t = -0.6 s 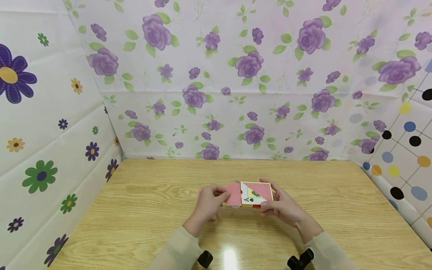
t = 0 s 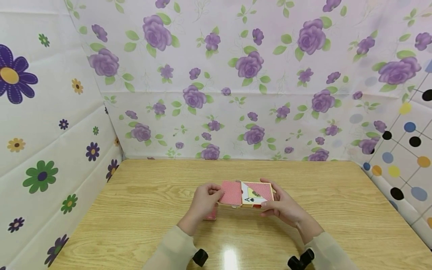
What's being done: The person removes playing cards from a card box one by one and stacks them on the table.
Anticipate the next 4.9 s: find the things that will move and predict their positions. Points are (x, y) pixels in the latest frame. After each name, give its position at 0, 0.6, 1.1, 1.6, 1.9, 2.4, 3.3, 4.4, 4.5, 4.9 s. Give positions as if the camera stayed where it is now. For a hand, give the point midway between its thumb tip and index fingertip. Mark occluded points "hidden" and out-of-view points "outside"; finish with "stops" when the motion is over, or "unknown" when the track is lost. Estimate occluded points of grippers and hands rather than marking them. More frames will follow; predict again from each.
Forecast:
red-backed playing card: (232, 193) (228, 191) (219, 193) (210, 196) (208, 198) (205, 201) (208, 201) (208, 205) stops
left hand: (221, 188) (211, 183) (205, 181) (201, 179) (203, 182) (205, 186) (207, 188) (208, 188) (208, 187) (212, 183)

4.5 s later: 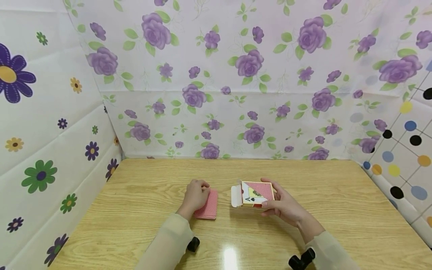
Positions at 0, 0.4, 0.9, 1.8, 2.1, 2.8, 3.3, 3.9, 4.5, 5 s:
red-backed playing card: hidden hidden hidden hidden hidden (236, 193) (234, 191) (231, 190) (226, 188) (216, 190)
left hand: (208, 186) (212, 183) (224, 183) (240, 194) (239, 194) (231, 193) (225, 189) (220, 185) (211, 179) (204, 177)

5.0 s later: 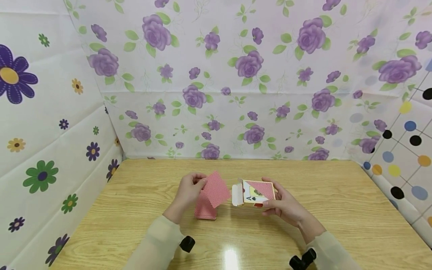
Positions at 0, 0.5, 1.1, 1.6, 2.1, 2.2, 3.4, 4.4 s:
red-backed playing card: (216, 190) (209, 195) (205, 200) (205, 202) (207, 203) (207, 203) (208, 208) (208, 208)
left hand: (204, 177) (202, 178) (202, 183) (203, 186) (203, 189) (203, 189) (209, 182) (230, 185)

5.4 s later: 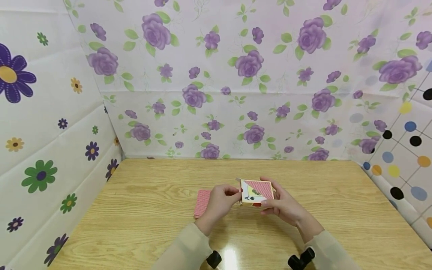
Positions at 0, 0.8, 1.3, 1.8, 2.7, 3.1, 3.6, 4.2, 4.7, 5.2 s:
red-backed playing card: hidden (237, 193) (236, 193) (233, 195) (220, 193) (213, 191) (205, 196) (203, 203) stops
left hand: (239, 192) (231, 191) (226, 189) (222, 186) (207, 178) (204, 177) (201, 178) (203, 185) stops

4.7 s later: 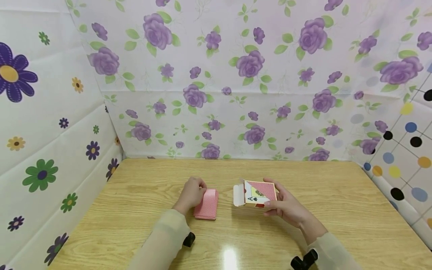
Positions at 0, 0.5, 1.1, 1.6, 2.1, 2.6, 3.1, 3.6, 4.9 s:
red-backed playing card: (207, 203) (207, 204) (209, 212) stops
left hand: (204, 188) (205, 187) (206, 188) (210, 183) (219, 182) (231, 188) (236, 191) (239, 192) (231, 190)

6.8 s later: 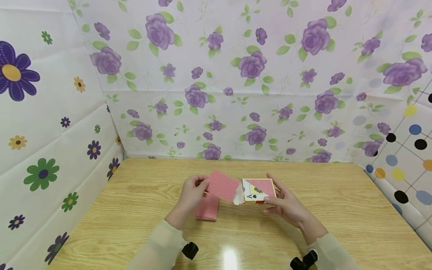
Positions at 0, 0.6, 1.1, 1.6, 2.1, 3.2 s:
red-backed playing card: (223, 186) (212, 189) (208, 196) (207, 201) (207, 204) (208, 205)

